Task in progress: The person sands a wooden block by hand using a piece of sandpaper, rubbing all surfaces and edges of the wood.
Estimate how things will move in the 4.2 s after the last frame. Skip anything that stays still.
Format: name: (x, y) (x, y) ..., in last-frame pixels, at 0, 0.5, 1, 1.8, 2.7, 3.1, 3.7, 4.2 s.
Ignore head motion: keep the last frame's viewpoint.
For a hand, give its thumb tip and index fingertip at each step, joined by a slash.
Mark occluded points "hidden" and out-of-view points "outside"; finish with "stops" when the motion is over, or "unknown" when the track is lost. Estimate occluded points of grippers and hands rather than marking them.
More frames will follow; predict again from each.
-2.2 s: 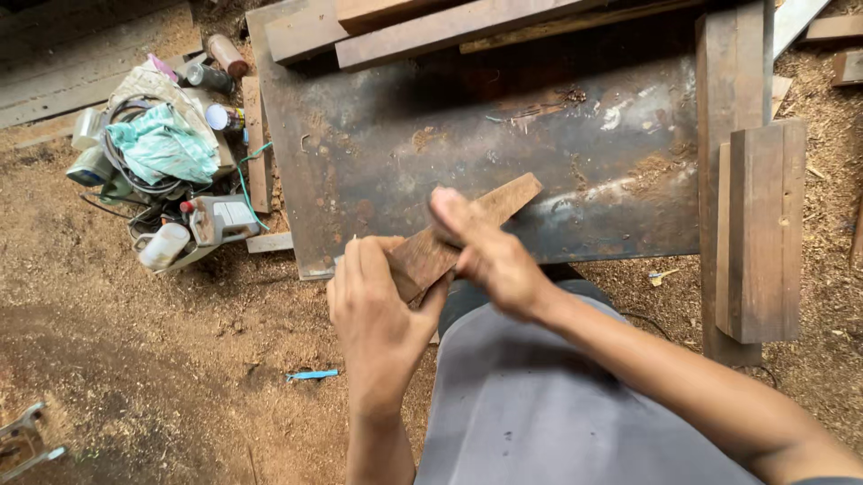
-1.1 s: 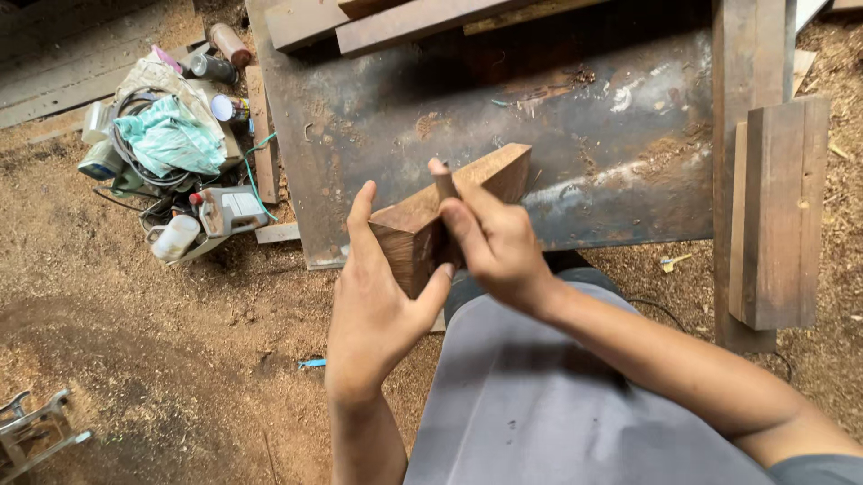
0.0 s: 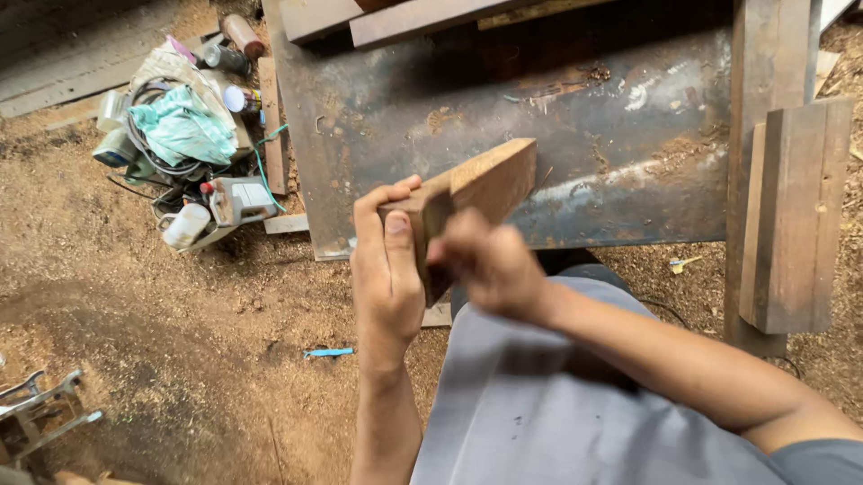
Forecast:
reddish-brown wooden block: (469, 191) (474, 196) (465, 199) (436, 212) (430, 214) (428, 224) (436, 219) (458, 227)
folded piece of sandpaper: (437, 218) (451, 236) (446, 266) (462, 197) (384, 235) (452, 204) (471, 209) (488, 219)
left hand: (394, 216)/(406, 191) (400, 209)/(409, 182) (405, 211)/(413, 183) (418, 210)/(409, 177) (409, 256)/(367, 235) (419, 266)/(376, 236) (410, 261)/(367, 227) (420, 284)/(388, 222)
right hand: (445, 256)/(445, 248) (450, 262)/(455, 248) (456, 302)/(459, 290) (456, 230)/(470, 208) (409, 250)/(394, 214) (454, 208)/(445, 184) (467, 256)/(458, 183) (475, 240)/(462, 208)

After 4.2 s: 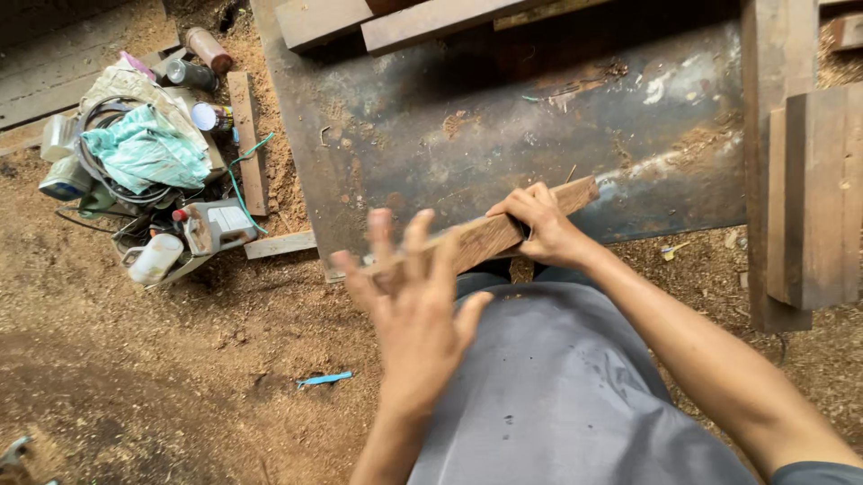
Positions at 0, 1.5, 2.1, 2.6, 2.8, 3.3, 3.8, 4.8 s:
reddish-brown wooden block: (488, 234) (495, 218) stops
folded piece of sandpaper: (519, 224) (511, 209) (526, 195) (519, 206) (581, 193) (595, 191) (548, 196) (581, 180)
left hand: (485, 301)/(451, 238) (479, 238)/(487, 206) (482, 231)/(486, 209) (501, 234)/(505, 197) (497, 237)/(499, 206) (518, 239)/(522, 195) (524, 222)/(523, 203) (524, 226)/(527, 198)
right hand: (507, 245)/(492, 215) (512, 226)/(510, 193) (513, 222)/(516, 198) (514, 220)/(515, 204) (560, 201)/(564, 187) (578, 201)/(583, 192) (539, 209)/(541, 192) (562, 197)/(569, 171)

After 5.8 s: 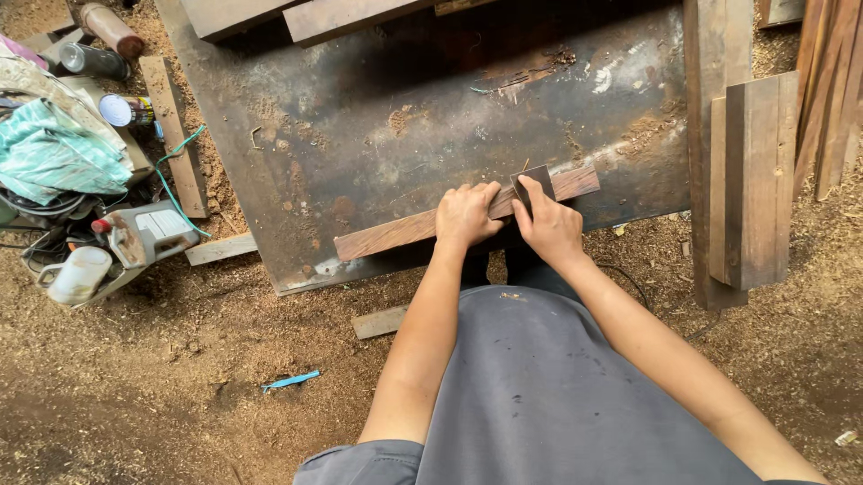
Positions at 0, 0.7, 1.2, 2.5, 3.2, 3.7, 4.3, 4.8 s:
reddish-brown wooden block: (467, 213) (464, 213) (456, 210) (453, 189) (450, 191) (451, 193) (458, 200) (458, 204)
folded piece of sandpaper: (534, 185) (541, 182) (579, 168) (498, 166) (509, 160) (512, 173) (566, 167) (514, 187)
left hand: (498, 218)/(493, 195) (496, 222)/(495, 191) (499, 217)/(490, 188) (478, 178)/(475, 154) (471, 179)/(470, 159) (478, 179)/(473, 157) (483, 224)/(478, 163) (479, 230)/(479, 167)
right hand: (514, 201)/(523, 176) (531, 195)/(533, 171) (559, 185)/(566, 155) (493, 183)/(489, 157) (499, 176)/(506, 160) (509, 190)/(510, 174) (548, 184)/(554, 164) (517, 201)/(514, 182)

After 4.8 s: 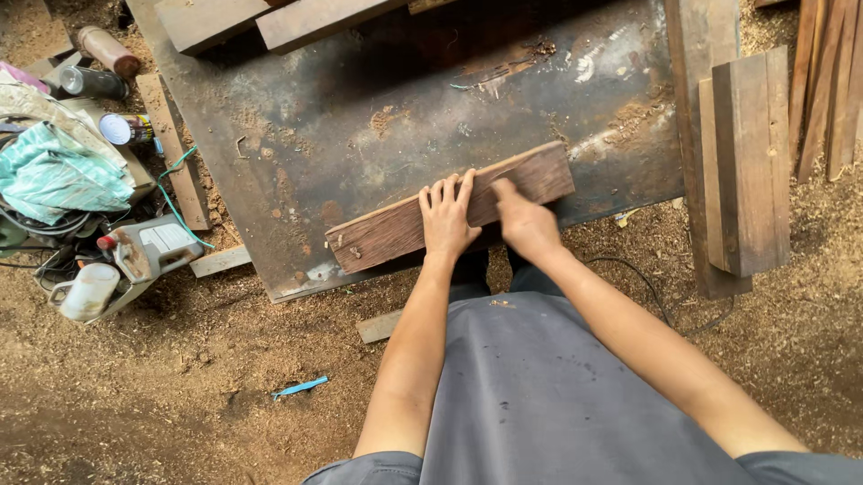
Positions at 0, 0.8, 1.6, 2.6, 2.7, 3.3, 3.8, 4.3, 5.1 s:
reddish-brown wooden block: (452, 206) (448, 206) (453, 205) (459, 204) (455, 203) (458, 201) (473, 196) stops
folded piece of sandpaper: (506, 186) (532, 157) (508, 191) (540, 149) (537, 149) (471, 171) (490, 174) (502, 180) (483, 196)
left hand: (475, 230)/(470, 168) (474, 230)/(473, 170) (476, 232)/(473, 169) (483, 236)/(474, 185) (483, 233)/(473, 186) (464, 231)/(453, 198) (458, 233)/(444, 204) (454, 231)/(431, 203) (447, 234)/(453, 179)
right hand: (509, 200)/(505, 181) (510, 177)/(511, 165) (519, 200)/(509, 183) (531, 174)/(527, 162) (522, 161)/(522, 146) (473, 191)/(470, 177) (487, 194)/(483, 180) (498, 194)/(497, 177) (478, 213)/(477, 188)

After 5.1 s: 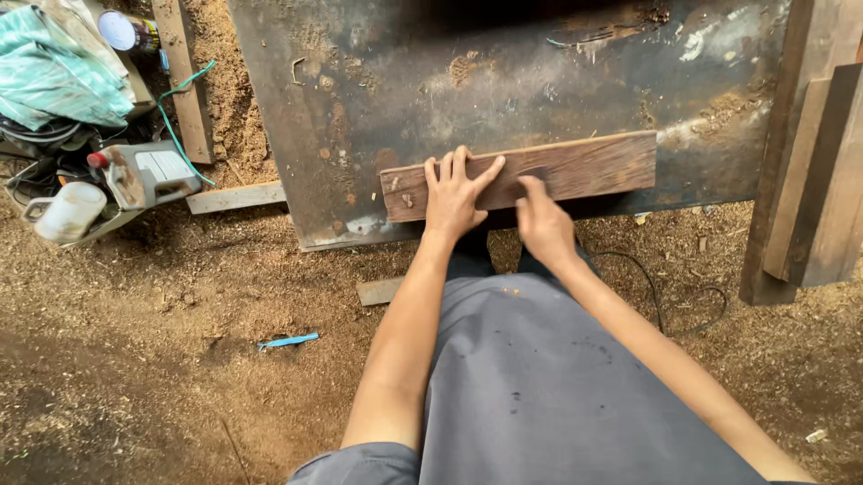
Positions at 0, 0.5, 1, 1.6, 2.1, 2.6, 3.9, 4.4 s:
reddish-brown wooden block: (519, 176) (522, 143) (522, 145) (529, 148) (521, 142) (517, 145) (536, 131) (522, 134)
folded piece of sandpaper: (531, 181) (525, 123) (540, 123) (525, 138) (557, 122) (633, 108) (613, 94) (541, 104)
left hand: (480, 215)/(502, 157) (499, 173)/(488, 135) (487, 178)/(488, 139) (485, 174)/(497, 142) (497, 169)/(491, 135) (520, 161)/(524, 129) (507, 156)/(521, 115) (490, 167)/(476, 115)
right hand: (522, 197)/(525, 171) (513, 149)/(510, 120) (524, 143)/(522, 118) (517, 161)/(514, 130) (541, 145)/(540, 116) (612, 127)/(610, 102) (599, 118)/(594, 96) (544, 124)/(547, 116)

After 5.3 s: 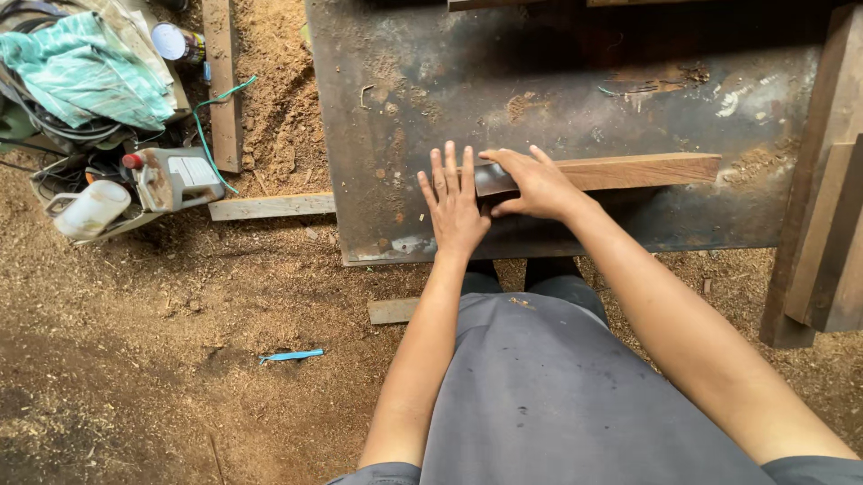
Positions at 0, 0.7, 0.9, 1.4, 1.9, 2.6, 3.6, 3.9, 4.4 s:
reddish-brown wooden block: (577, 175) (567, 179) (570, 178) (572, 181) (571, 187) (566, 188) (587, 170) (565, 177) (563, 191)
folded piece of sandpaper: (494, 178) (480, 183) (448, 185) (521, 174) (519, 190) (458, 191) (519, 159) (559, 163) (572, 176)
left hand: (488, 210)/(466, 149) (443, 211)/(427, 157) (447, 207)/(433, 157) (466, 208)/(437, 158) (479, 222)/(438, 176) (473, 223)/(422, 183) (507, 200)/(445, 146) (499, 195)/(510, 156) (515, 218)/(522, 177)
right hand: (495, 212)/(485, 154) (476, 206)/(477, 160) (451, 207)/(454, 159) (477, 201)/(476, 160) (516, 197)/(514, 185) (465, 199)/(458, 190) (521, 163)/(517, 159) (562, 159)/(560, 158) (569, 174)/(571, 180)

